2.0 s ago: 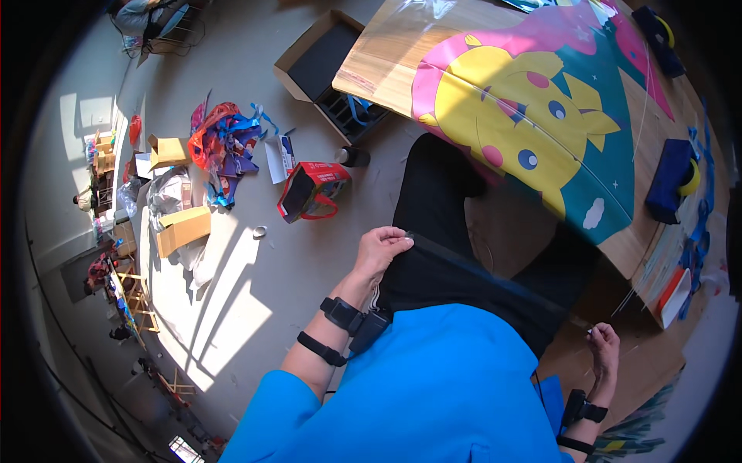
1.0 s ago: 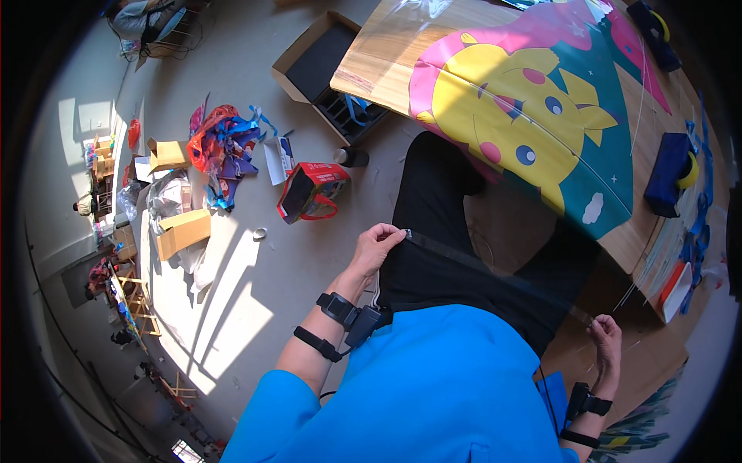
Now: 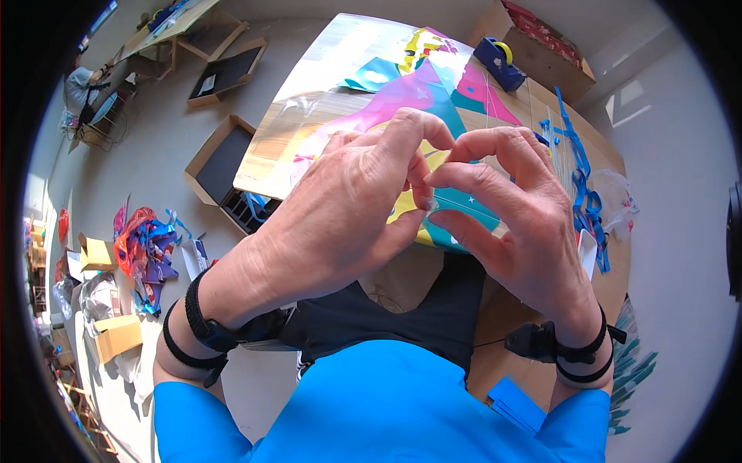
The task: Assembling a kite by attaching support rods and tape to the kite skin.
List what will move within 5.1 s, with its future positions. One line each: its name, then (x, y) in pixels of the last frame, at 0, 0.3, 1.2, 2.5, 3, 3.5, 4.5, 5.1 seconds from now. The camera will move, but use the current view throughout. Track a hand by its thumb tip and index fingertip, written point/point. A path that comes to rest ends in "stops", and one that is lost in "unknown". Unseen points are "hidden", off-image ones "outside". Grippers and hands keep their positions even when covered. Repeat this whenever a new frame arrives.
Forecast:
long clear tape strip: (431, 199) (418, 211) (477, 273) (505, 276) (406, 321) (411, 323) (412, 200) (412, 198)
left hand: (414, 208)/(444, 143) (406, 212)/(437, 147) (363, 308)/(368, 230) (374, 287)/(376, 288) (307, 320)/(298, 325) (311, 323)/(307, 320) (299, 171)/(294, 178) (313, 170)/(315, 172)
right hand: (438, 216)/(438, 179) (429, 223)/(427, 194) (633, 332)/(639, 311) (677, 253)/(673, 249) (521, 306)/(519, 308) (524, 310)/(524, 311) (511, 230)/(510, 233) (512, 235)/(510, 237)

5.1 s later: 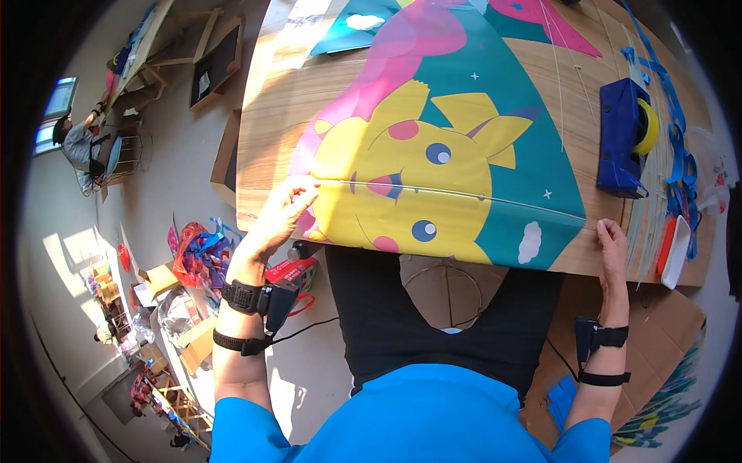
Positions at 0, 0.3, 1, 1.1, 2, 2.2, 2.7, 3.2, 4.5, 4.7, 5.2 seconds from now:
left hand: (314, 193)/(320, 188) (322, 192)/(323, 195) (331, 182)/(325, 180) (319, 185)/(316, 185) (312, 181)/(311, 181) (313, 182)/(312, 183) (319, 182)/(315, 182) (325, 182)/(318, 183) (336, 179)/(326, 183) stops

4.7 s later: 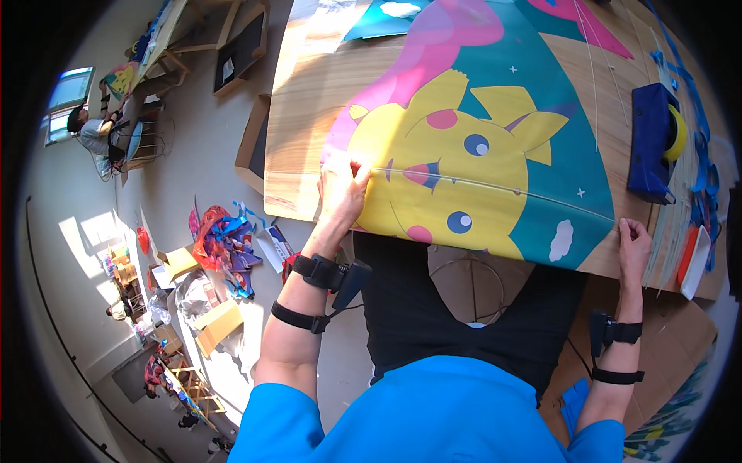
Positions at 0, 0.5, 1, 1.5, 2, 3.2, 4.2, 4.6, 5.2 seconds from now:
Pikachu kite skin: (472, 183) (472, 183) (472, 183) (472, 183) (472, 183) (472, 183) (509, 146) (537, 137) (562, 144)
long clear tape strip: (499, 188) (498, 187) (498, 187) (499, 187) (498, 188) (511, 189) (531, 194) (560, 205) (584, 217)
left hand: (369, 163)/(362, 170) (368, 164)/(361, 169) (369, 165)/(359, 166) (372, 165)/(360, 166) (365, 162)/(353, 160) (406, 188)/(372, 154) (587, 192)/(607, 185) (590, 201)/(598, 192) (602, 222)/(600, 211)
right hand: (623, 220)/(623, 222) (623, 219)/(624, 222) (623, 219)/(623, 222) (623, 220)/(623, 222) (623, 220)/(623, 223) (487, 222)/(524, 175) (585, 222)/(578, 229) (592, 233)/(592, 238) (617, 241)/(626, 237)

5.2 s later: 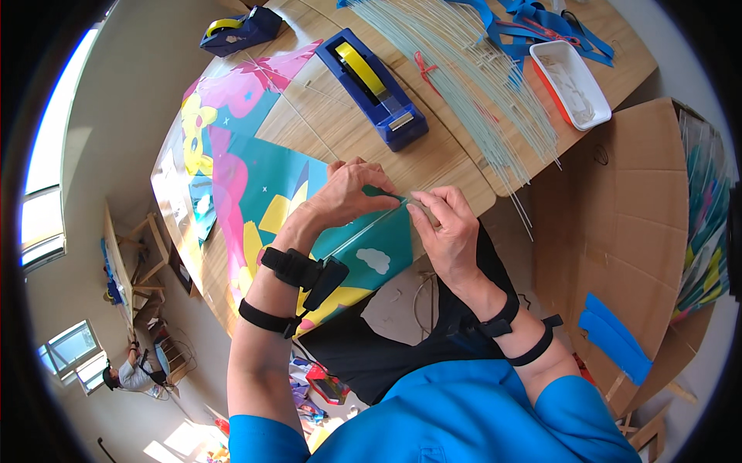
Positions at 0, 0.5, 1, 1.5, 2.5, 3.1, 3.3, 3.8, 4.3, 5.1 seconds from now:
Pikachu kite skin: (296, 214) (295, 213) (295, 211) (290, 215) (301, 220) (279, 230) stops
short clear tape piece: hidden hidden hidden hidden (397, 113) (404, 167) (408, 171) stops
left hand: (393, 208)/(389, 199) (394, 208)/(391, 198) (395, 204)/(393, 196) (395, 192)/(395, 190) (401, 174)/(399, 171) (390, 190)/(384, 187) (394, 189)/(387, 186) (397, 187)/(393, 183) stops
right hand: (413, 210)/(417, 196) (409, 207)/(412, 196) (408, 202)/(408, 204) (418, 112)/(428, 117) (410, 130)/(419, 134) (440, 193)/(418, 163) (446, 202)/(416, 174) (439, 209)/(413, 179) (439, 209)/(413, 179) (460, 210)/(443, 187)

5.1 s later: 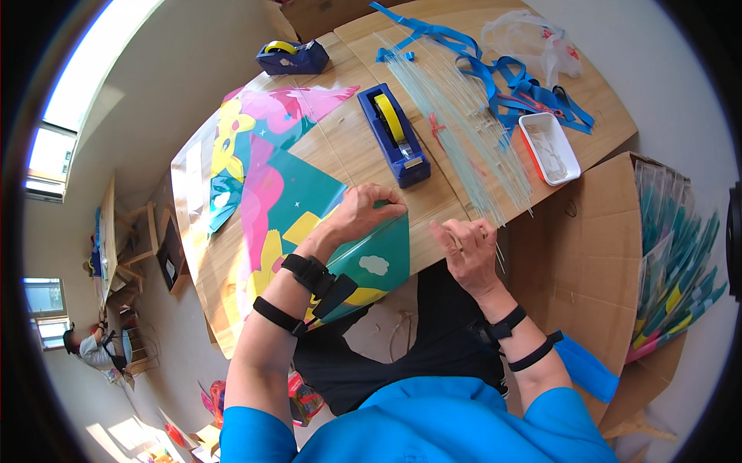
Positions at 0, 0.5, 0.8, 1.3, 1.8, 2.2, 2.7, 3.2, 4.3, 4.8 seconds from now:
Pikachu kite skin: (301, 228) (300, 228) (301, 226) (301, 227) (298, 229) (325, 241) (315, 282) (326, 273) stops
left hand: (402, 212)/(400, 209) (404, 210)/(399, 211) (405, 212)/(400, 210) (404, 217)/(400, 215) (402, 217)/(401, 213) (360, 186)/(364, 176) (318, 325)/(287, 310) (309, 318)/(273, 315) (343, 310)/(310, 284) (295, 325)/(262, 312)
right hand: (449, 234)/(439, 212) (408, 201)/(410, 209) (409, 209)/(412, 210) (404, 215)/(405, 207) (402, 216)/(405, 222) (413, 220)/(418, 225) (385, 254)/(382, 223) (376, 286)/(364, 253) unknown

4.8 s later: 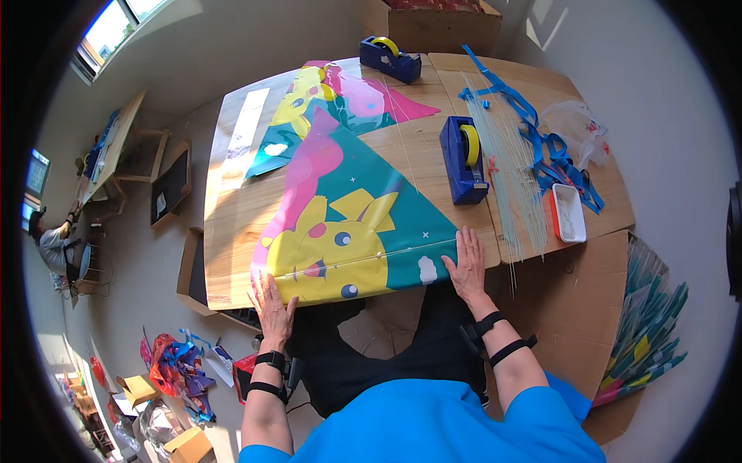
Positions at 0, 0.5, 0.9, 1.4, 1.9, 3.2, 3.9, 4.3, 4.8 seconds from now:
Pikachu kite skin: (348, 257) (344, 246) (335, 239) (420, 240) (371, 183) (370, 212) (364, 212) stops
thin support rod: (401, 139) (401, 139) (401, 139) (401, 139) (401, 139) (401, 139) (405, 132) (407, 128) (422, 77)
left hand: (299, 298)/(271, 273) (356, 313)/(335, 284) (365, 303)/(346, 271) (307, 237)/(322, 218) (279, 222)/(288, 216) (321, 285)/(309, 257) (343, 299)/(331, 275) (351, 308)/(332, 279) (361, 308)/(336, 276)
right hand: (444, 256)/(461, 229) (442, 248)/(445, 232) (443, 260)/(441, 258) (455, 277)/(485, 203) (424, 272)/(409, 259) (375, 264)/(372, 243) (500, 220)/(501, 217) (426, 163)/(429, 152) (434, 143)/(436, 139)

